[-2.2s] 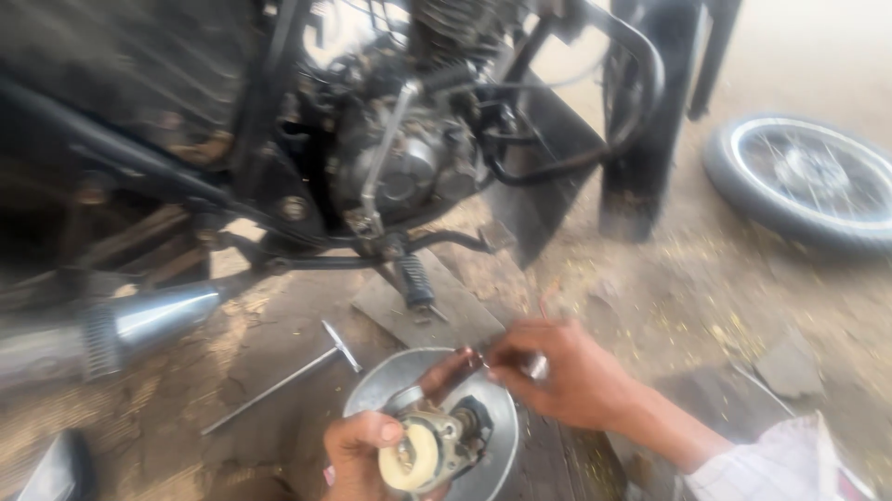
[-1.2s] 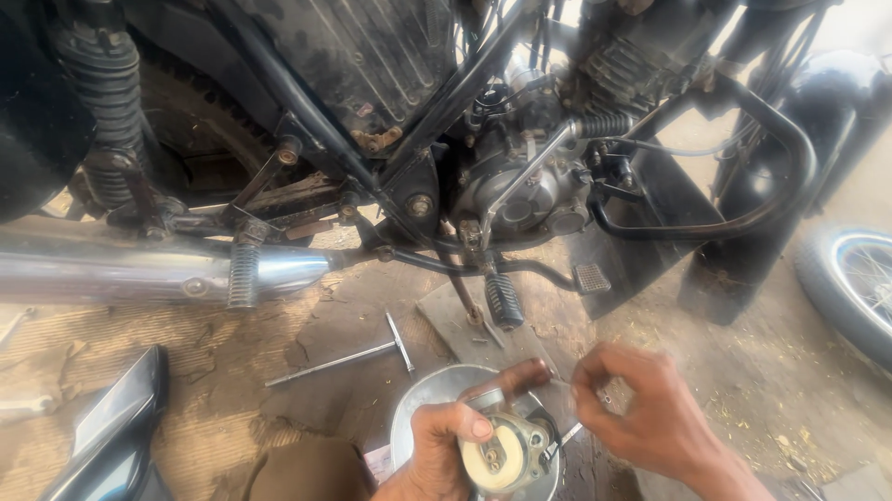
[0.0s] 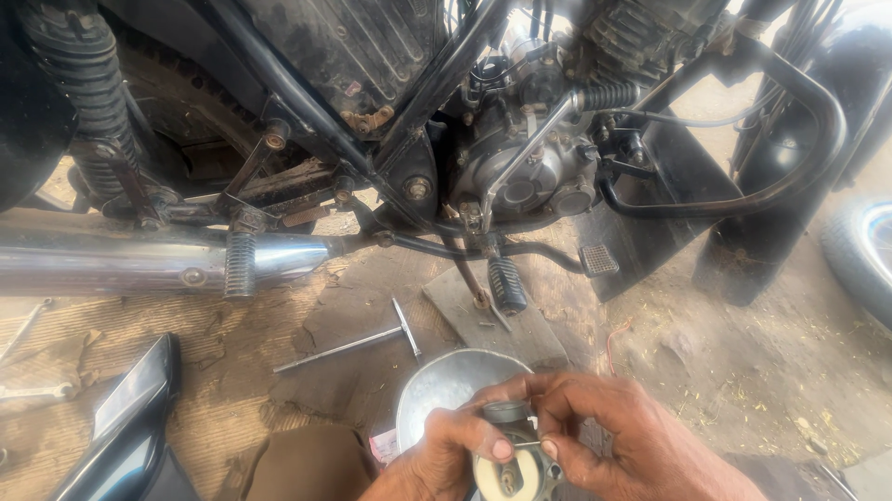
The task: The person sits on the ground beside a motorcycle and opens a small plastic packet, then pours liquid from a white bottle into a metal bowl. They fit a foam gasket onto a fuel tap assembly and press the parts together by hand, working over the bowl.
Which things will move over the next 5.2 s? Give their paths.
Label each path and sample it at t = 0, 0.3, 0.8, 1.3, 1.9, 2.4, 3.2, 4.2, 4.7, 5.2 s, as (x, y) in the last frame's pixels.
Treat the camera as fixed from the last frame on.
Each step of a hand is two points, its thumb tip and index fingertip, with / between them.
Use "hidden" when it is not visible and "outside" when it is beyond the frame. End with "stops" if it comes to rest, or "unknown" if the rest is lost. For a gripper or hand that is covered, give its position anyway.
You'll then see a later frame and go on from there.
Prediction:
metal carburetor body: (511, 456) (512, 456) (511, 437) (507, 432) (506, 427) (510, 427) (510, 421) (507, 419) stops
cream plastic float ring: (507, 475) (511, 474) (510, 443) (504, 433) (502, 425) (507, 426) (515, 420) (511, 418) (510, 416) (507, 411)
thin metal hinge pin: (527, 444) (529, 442) (522, 409) (516, 398) (513, 392) (514, 392) (516, 387) (512, 385) (510, 384) (505, 379)
left hand: (496, 436)/(565, 392) (499, 436)/(554, 404) (495, 410)/(535, 399) (487, 391)/(529, 388) (481, 384)/(526, 388) (484, 390)/(524, 380) (487, 384)/(523, 380) (485, 378)/(523, 389) (480, 378)/(520, 389) (479, 375)/(514, 386)
right hand: (546, 442)/(560, 445) (541, 443)/(551, 439) (529, 471)/(536, 410) (547, 434)/(540, 400) (540, 462)/(529, 393) (532, 453)/(529, 392) (509, 466)/(529, 382) (509, 472)/(528, 381) (515, 469)/(526, 381) (529, 452)/(514, 370)

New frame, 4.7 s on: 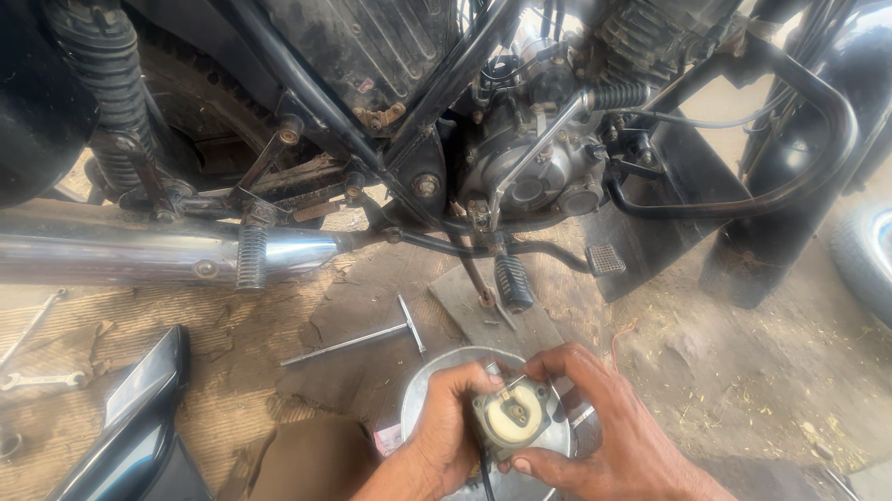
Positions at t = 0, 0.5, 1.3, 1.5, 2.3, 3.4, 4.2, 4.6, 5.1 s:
cream plastic float ring: (516, 413) (513, 408) (521, 401) (523, 403) (522, 401) (515, 398) (515, 400) (510, 400) (502, 425)
left hand: (487, 374)/(526, 387) (485, 371)/(520, 383) (488, 373)/(512, 361) (488, 373)/(514, 362) (492, 374)/(513, 368) (484, 367)/(515, 385) (486, 371)/(518, 384) (482, 370)/(518, 381) (486, 381)/(538, 397)
right hand: (519, 465)/(532, 379) (534, 448)/(521, 368) (511, 442)/(529, 373) (510, 441)/(531, 379) (513, 441)/(530, 383) (497, 429)/(520, 376) (499, 434)/(520, 361) (524, 448)/(514, 360) (543, 395)/(529, 388)

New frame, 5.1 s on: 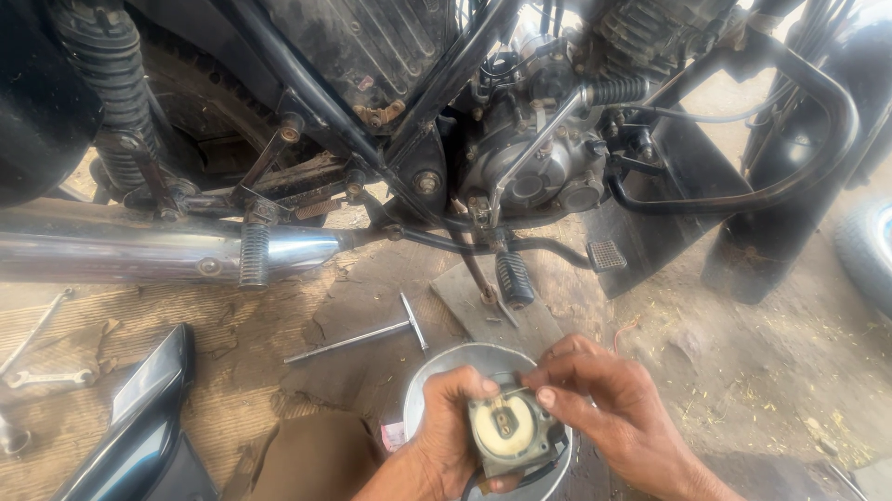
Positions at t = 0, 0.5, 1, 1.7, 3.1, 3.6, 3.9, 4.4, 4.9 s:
metal carburetor body: (510, 429) (520, 436) (518, 431) (516, 430) (479, 373) (517, 294) stops
cream plastic float ring: (503, 424) (517, 440) (518, 431) (516, 430) (491, 397) (504, 379) (513, 366) (533, 340) (536, 342)
thin metal hinge pin: (516, 392) (528, 408) (523, 400) (517, 399) hidden hidden hidden hidden hidden
left hand: (486, 381)/(540, 396) (499, 395)/(537, 400) (499, 386)/(535, 398) (498, 385)/(532, 394) (504, 350)/(503, 354) (551, 325)/(547, 299) (558, 329)/(550, 300) (565, 316)/(552, 294) (564, 307)/(555, 286)
right hand: (544, 394)/(531, 387) (546, 408)/(547, 417) (546, 391)/(538, 393) (553, 405)/(528, 396) (552, 388)/(536, 372) (535, 403)/(524, 356) (538, 405)/(530, 354) (536, 413)/(514, 348) (552, 409)/(520, 361)

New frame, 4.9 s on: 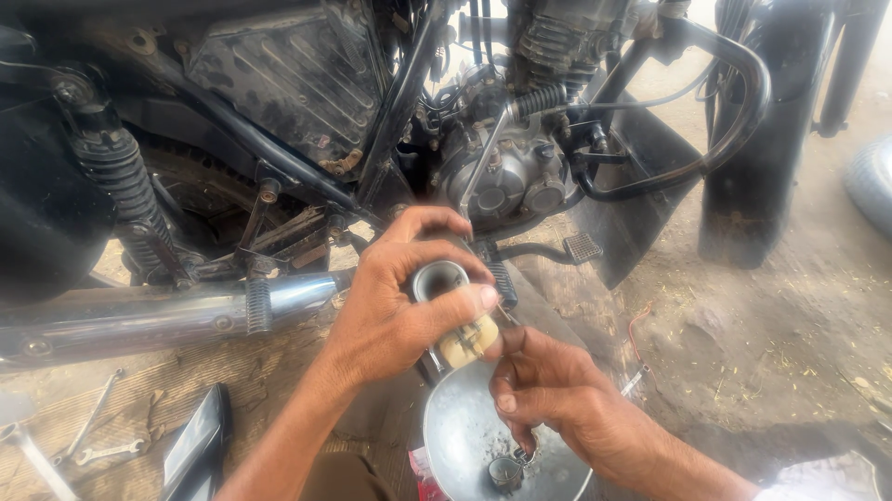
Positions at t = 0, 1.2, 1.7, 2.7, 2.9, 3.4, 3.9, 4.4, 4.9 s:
metal carburetor body: (447, 303) (445, 305) (446, 306) (451, 305) (450, 305) (450, 304) (449, 308) (449, 332) (414, 246)
left hand: (480, 304)/(481, 288) (476, 304)/(476, 296) (476, 306)/(476, 296) (483, 319)/(480, 302) (484, 319)/(481, 302) (483, 319)/(481, 302) (480, 311)/(477, 302) (422, 331)/(457, 304) (381, 319)/(434, 257)
right hand: (505, 398)/(483, 362) (504, 399)/(487, 353) (504, 401)/(503, 367) (501, 401)/(496, 368) (502, 396)/(487, 353) (503, 395)/(485, 350) (500, 393)/(493, 356) (515, 374)/(515, 341) (500, 379)/(499, 340)

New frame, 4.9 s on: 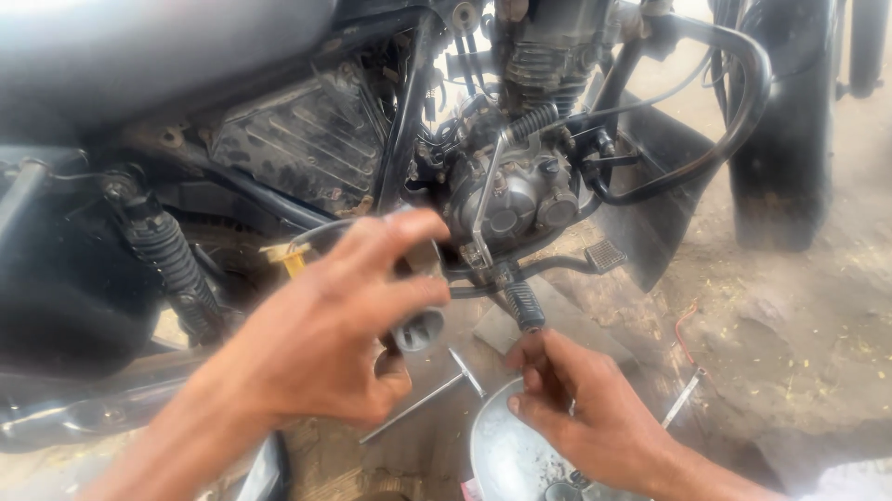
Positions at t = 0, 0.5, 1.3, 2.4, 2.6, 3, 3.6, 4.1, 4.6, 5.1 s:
metal carburetor body: (411, 292) (442, 314) (433, 317) (438, 324) (438, 325) (443, 327) (442, 324) (424, 373) (482, 424) (483, 426)
cream plastic float ring: hidden hidden hidden hidden hidden hidden hidden (433, 365) (487, 414) (489, 416)
left hand: (391, 362)/(429, 300) (409, 393)/(468, 328) (404, 399)/(460, 333) (408, 406)/(461, 340) (407, 406)/(461, 342) (408, 411)/(464, 345) (412, 403)/(461, 342) (392, 381)/(431, 335) (439, 411)/(481, 386) (443, 411)/(484, 390)
right hand: (517, 405)/(512, 367) (496, 409)/(474, 355) (494, 416)/(476, 361) (492, 426)/(465, 378) (493, 426)/(468, 389) (495, 428)/(469, 377) (494, 422)/(474, 372) (522, 393)/(510, 367) (522, 426)/(492, 363) (516, 425)/(494, 366)

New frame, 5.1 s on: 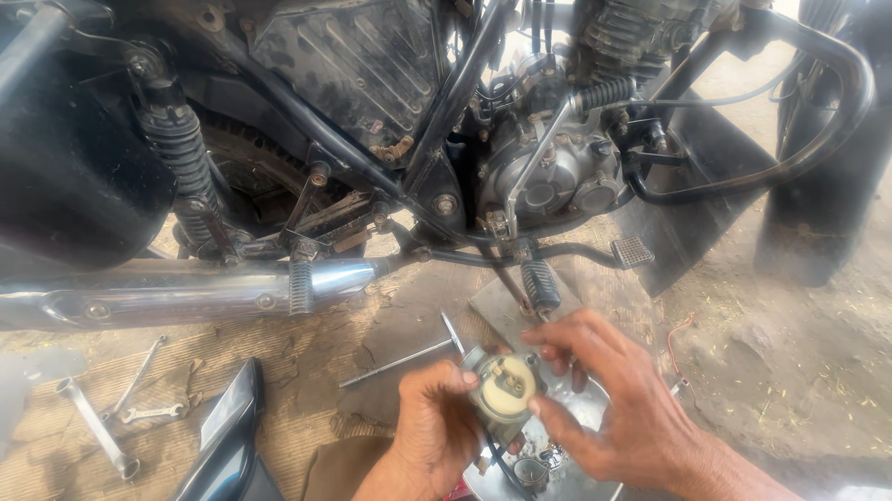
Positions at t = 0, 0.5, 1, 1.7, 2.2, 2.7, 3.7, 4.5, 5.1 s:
metal carburetor body: (500, 394) (505, 399) (519, 439) (524, 450) (517, 442) (475, 438) (472, 415) (472, 424) (472, 436)
cream plastic float ring: (509, 385) (506, 398) (524, 444) (531, 459) (524, 449) (479, 444) (483, 410) (504, 412) (554, 378)
thin metal hinge pin: hidden (500, 370) (525, 413) (535, 429) (533, 417) hidden hidden hidden hidden
left hand: (466, 371)/(504, 358) (473, 376)/(511, 368) (493, 405)/(538, 394) (502, 424)/(546, 414) (491, 415)/(535, 400) (436, 419)/(484, 402) (430, 379)/(477, 378) (437, 382)/(485, 382) (444, 379)/(480, 397)
right hand: (541, 400)/(531, 337) (546, 370)/(528, 353) (546, 403)/(540, 407) (549, 424)/(553, 431) (555, 411)/(558, 421) (579, 469)/(584, 462) (509, 434)/(512, 364) (507, 450)/(511, 387) (555, 409)/(546, 349)

